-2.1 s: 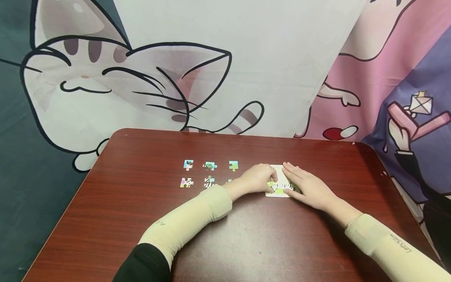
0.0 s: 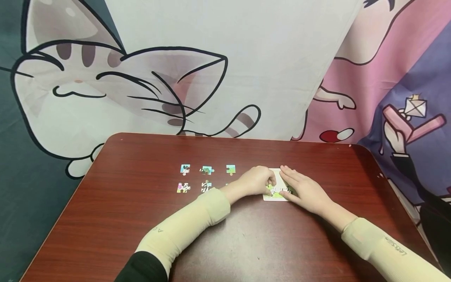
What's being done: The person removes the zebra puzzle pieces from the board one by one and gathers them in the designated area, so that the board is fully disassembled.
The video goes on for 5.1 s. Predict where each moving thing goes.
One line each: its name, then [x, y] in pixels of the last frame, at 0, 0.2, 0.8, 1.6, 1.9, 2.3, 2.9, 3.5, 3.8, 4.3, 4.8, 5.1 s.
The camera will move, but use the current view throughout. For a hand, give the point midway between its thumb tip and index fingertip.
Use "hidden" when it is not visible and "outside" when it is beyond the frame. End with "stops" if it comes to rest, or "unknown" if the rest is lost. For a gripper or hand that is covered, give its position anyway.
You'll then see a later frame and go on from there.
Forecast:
green zebra puzzle corner piece: [270, 190] [269, 191] [270, 193] [248, 193] [225, 198] [202, 206] [181, 211] stops
left hand: [273, 192] [272, 190] [274, 189] [249, 189] [225, 194] [202, 201] [180, 206] [180, 206] [179, 205] [180, 204] [182, 201] [192, 198]

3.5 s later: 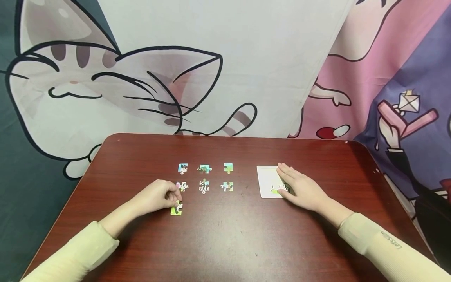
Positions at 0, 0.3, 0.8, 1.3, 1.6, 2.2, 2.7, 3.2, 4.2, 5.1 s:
left hand: [178, 205] [177, 204] [177, 202] [179, 200] [190, 197] [230, 187] [243, 185] [252, 185] [272, 184] [274, 191]

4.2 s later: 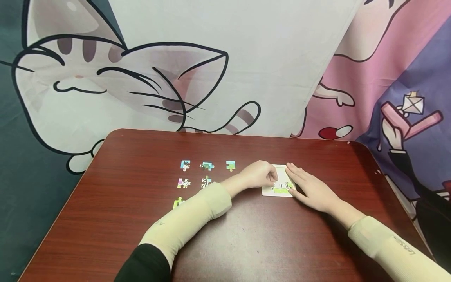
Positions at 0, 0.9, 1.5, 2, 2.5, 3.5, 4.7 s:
zebra legs puzzle edge piece: [280, 189] [280, 189] [280, 189] [280, 189] [280, 189] [267, 187] [214, 201]
left hand: [275, 183] [276, 190] [276, 190] [276, 189] [277, 188] [264, 184] [211, 197]

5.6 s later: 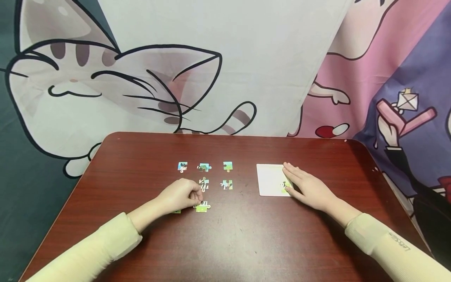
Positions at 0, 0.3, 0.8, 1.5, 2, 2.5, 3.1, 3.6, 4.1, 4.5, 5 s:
left hand: [198, 203] [198, 203] [198, 203] [202, 199] [220, 193] [241, 186] [267, 182] [279, 179] [282, 181] stops

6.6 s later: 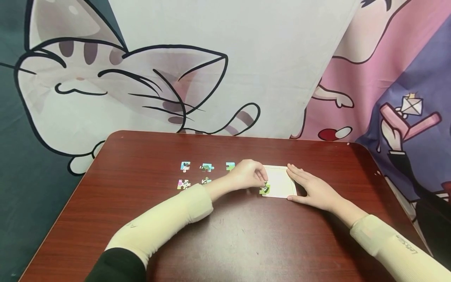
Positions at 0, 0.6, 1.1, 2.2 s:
green zebra puzzle corner piece: [265, 189] [242, 200] [232, 207] hidden
left hand: [264, 184] [241, 195] [231, 202] unknown

